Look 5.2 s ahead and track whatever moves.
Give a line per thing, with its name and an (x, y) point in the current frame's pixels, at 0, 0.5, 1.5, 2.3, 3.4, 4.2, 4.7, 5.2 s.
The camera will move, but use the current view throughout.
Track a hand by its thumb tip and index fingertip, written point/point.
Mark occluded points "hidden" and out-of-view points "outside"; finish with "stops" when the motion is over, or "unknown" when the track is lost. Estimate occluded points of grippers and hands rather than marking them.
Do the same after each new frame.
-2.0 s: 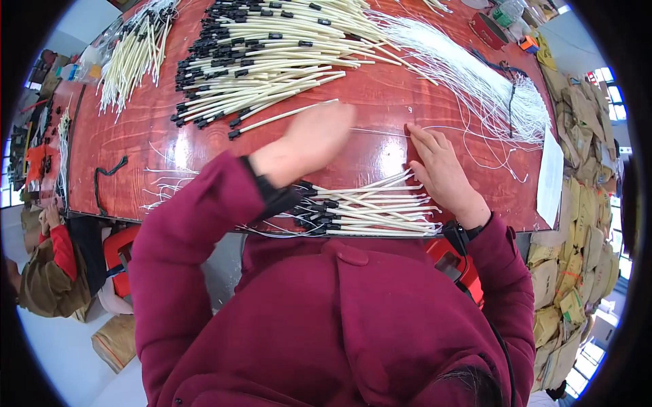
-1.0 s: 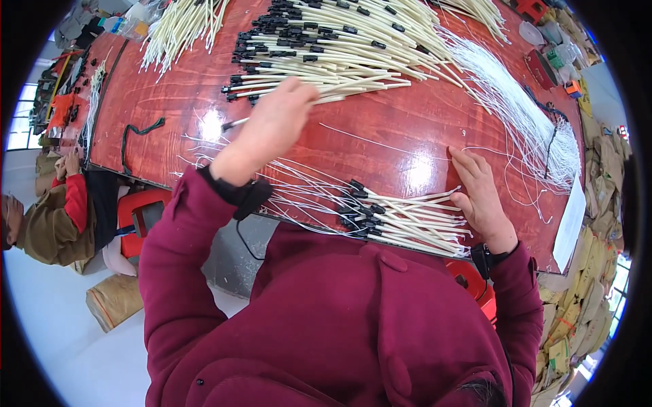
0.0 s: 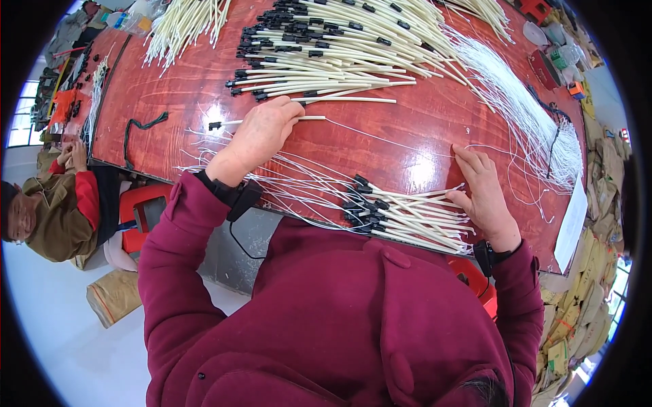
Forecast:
cream tube with black tip: (268, 120) (362, 127) (394, 144) (406, 196) hidden hidden hidden hidden
white string: (388, 141) (425, 149) hidden (287, 159) hidden hidden hidden hidden
white string: hidden hidden hidden hidden (481, 136) (490, 148) (481, 163) (405, 144)
left hand: (294, 118)/(298, 112) (395, 150)/(398, 146) (363, 140)/(359, 136) (203, 124)/(196, 120) (459, 137)/(458, 122) (470, 145)/(473, 137) (457, 155)/(455, 152) (349, 130)/(343, 127)
right hand: (444, 195)/(459, 154) (426, 198)/(441, 146) (428, 156)/(432, 153) (459, 213)/(463, 191) (485, 166)/(495, 143) (487, 170)/(492, 154) (468, 186)/(468, 162) (458, 185)/(460, 156)

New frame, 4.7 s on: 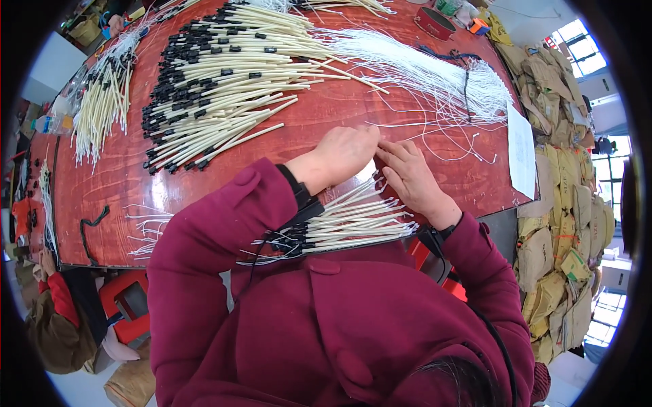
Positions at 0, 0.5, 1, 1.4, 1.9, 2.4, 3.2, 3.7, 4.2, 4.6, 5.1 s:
cream tube with black tip: hidden hidden hidden hidden (371, 92) (192, 183) (203, 229) (197, 232) (199, 245) (198, 236) (285, 175)
white string: (392, 142) (311, 158) (304, 158) (337, 160) (317, 167) (297, 173) (297, 171) (297, 178) (297, 179) (296, 180) (319, 171)
left hand: (366, 146)/(363, 143) (257, 166)/(251, 166) (248, 154)/(242, 150) (360, 96)/(359, 89) (392, 105)/(397, 102) (214, 169)/(216, 163) (214, 220)/(216, 214) (209, 222)/(211, 217) (214, 233)/(217, 227) (216, 223)/(217, 218) (316, 179)/(318, 172)
right hand: (388, 169)/(379, 147) (377, 172)/(369, 145) (379, 176)/(369, 150) (375, 180)/(367, 154) (373, 177)/(365, 154) (373, 168)/(364, 151) stops

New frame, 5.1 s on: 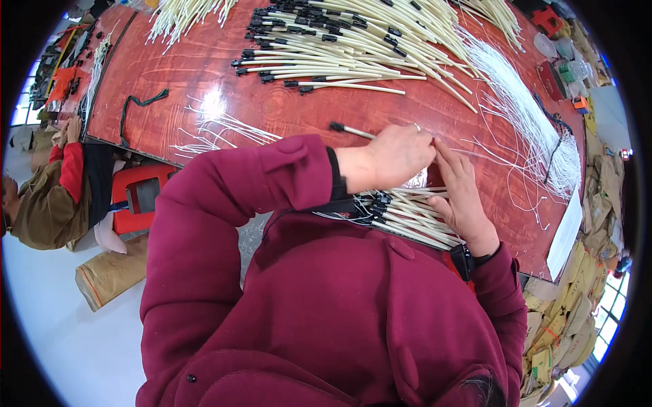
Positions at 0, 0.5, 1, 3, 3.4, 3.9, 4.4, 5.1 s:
cream tube with black tip: (379, 139) (388, 145) (395, 139) (396, 138) (395, 139) (395, 139) (396, 138) (409, 134)
white string: (412, 153) (440, 157) (449, 153) (447, 147) (449, 146) (448, 147) (447, 148) (459, 151)
left hand: (407, 159)/(411, 154) (361, 142)/(364, 126) (372, 136)/(371, 130) (372, 136)/(372, 132) (370, 137)/(372, 132) (370, 136)/(376, 131) (368, 134)/(375, 129) (376, 129)/(381, 123)
right hand: (428, 188)/(437, 147) (445, 168)/(445, 133) (456, 169)/(454, 146) (452, 180)/(456, 151) (447, 177)/(456, 145) (450, 177)/(455, 146) (451, 175)/(449, 151) (455, 163)/(465, 141)

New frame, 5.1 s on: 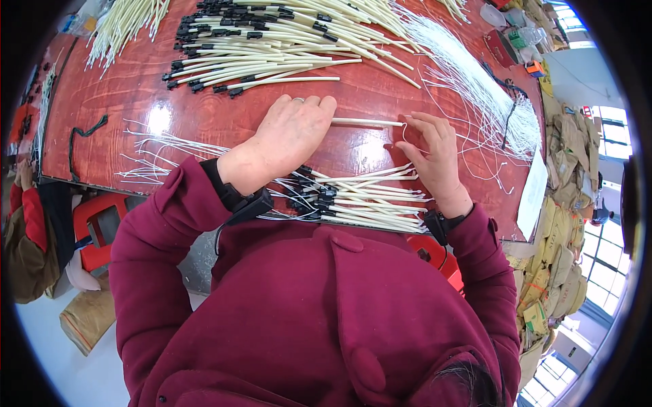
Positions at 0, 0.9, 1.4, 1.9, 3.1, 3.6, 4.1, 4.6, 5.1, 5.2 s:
cream tube with black tip: (348, 121) (349, 121) (351, 124) (354, 127) (353, 125) (347, 154) (359, 173) hidden hidden hidden
white string: (404, 130) (404, 133) hidden hidden (403, 147) (232, 127) (243, 153) hidden hidden hidden
white string: hidden hidden hidden hidden hidden hidden hidden (402, 120) (352, 131) (348, 128)
left hand: (313, 121)/(317, 114) (314, 123)/(330, 112) (315, 123)/(329, 114) (318, 123)/(332, 116) (302, 106)/(311, 98) (130, 112)/(131, 107) (265, 105)/(265, 91) (379, 133)/(371, 128) (288, 133)/(280, 130) (287, 139)/(279, 137)
right hand: (402, 143)/(410, 118) (408, 142)/(408, 132) (410, 143)/(407, 138) (410, 147)/(406, 138) (409, 151)/(408, 145) (416, 177)/(418, 170) (433, 171)/(434, 149) (434, 168)/(433, 147) (419, 153)/(415, 126) (412, 155)/(410, 127)

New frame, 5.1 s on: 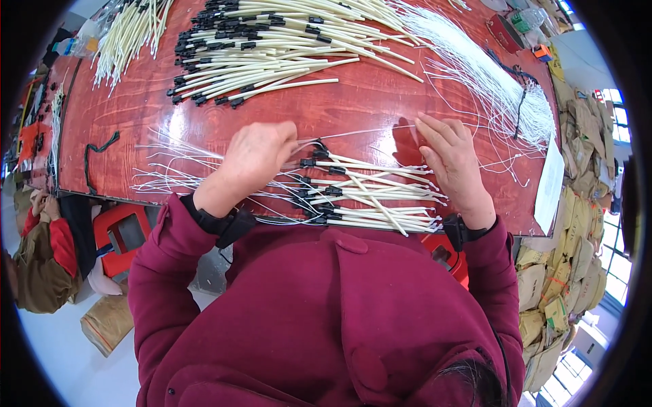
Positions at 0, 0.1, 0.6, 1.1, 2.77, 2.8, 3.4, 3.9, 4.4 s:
cream tube with black tip: (283, 86) (283, 86) (283, 86) (283, 86) (218, 133) (218, 133) (314, 123) (328, 120) (367, 204)
white string: (354, 132) (351, 129) (359, 118) (349, 116) (348, 116) (348, 116) (387, 124) (267, 120) (222, 183)
left hand: (291, 138)/(283, 136) (291, 144)/(283, 143) (293, 130)/(286, 128) (281, 111)/(277, 116) (237, 128)/(243, 119) (237, 128)/(243, 119) (359, 133)/(359, 124) (258, 108)/(253, 108) (129, 148)/(124, 146)
right hand: (425, 150)/(419, 122) (419, 152)/(414, 123) (419, 149)/(427, 108) (412, 161)/(421, 118) (411, 163)/(421, 117) (411, 163)/(420, 116) (391, 161)/(396, 108) (390, 120)/(390, 118) (430, 199)/(434, 190)

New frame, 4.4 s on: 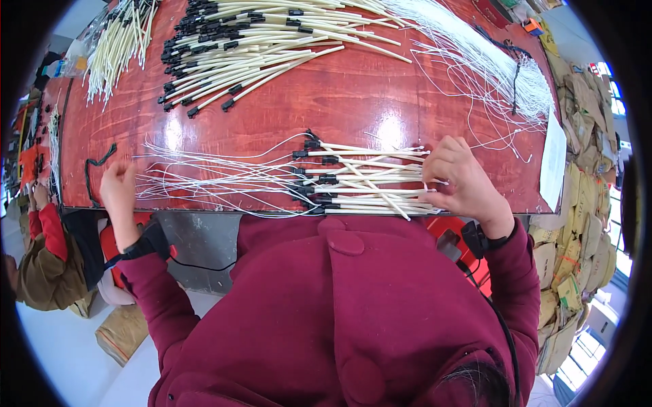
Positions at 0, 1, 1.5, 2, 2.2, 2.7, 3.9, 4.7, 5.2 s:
cream tube with black tip: (282, 71) (282, 71) (282, 71) (288, 82) (291, 83) (189, 145) (212, 135) (209, 142) (213, 150)
white string: hidden (354, 95) (334, 104) (349, 102) (353, 103) (333, 105) (334, 95) (333, 100) (334, 100)
left hand: (128, 160)/(123, 158) (272, 116)/(269, 114) (264, 113)/(262, 110) (297, 79)/(298, 72) (302, 84)/(306, 76) (200, 138)/(201, 132) (224, 131)/(224, 125) (221, 138)/(221, 131) (225, 147)/(225, 141)
right hand: (429, 181)/(432, 172) (417, 132)/(412, 99) (401, 135)/(407, 91) (401, 135)/(407, 92) (400, 135)/(406, 92) (400, 136)/(408, 92) (402, 143)/(406, 99) stops

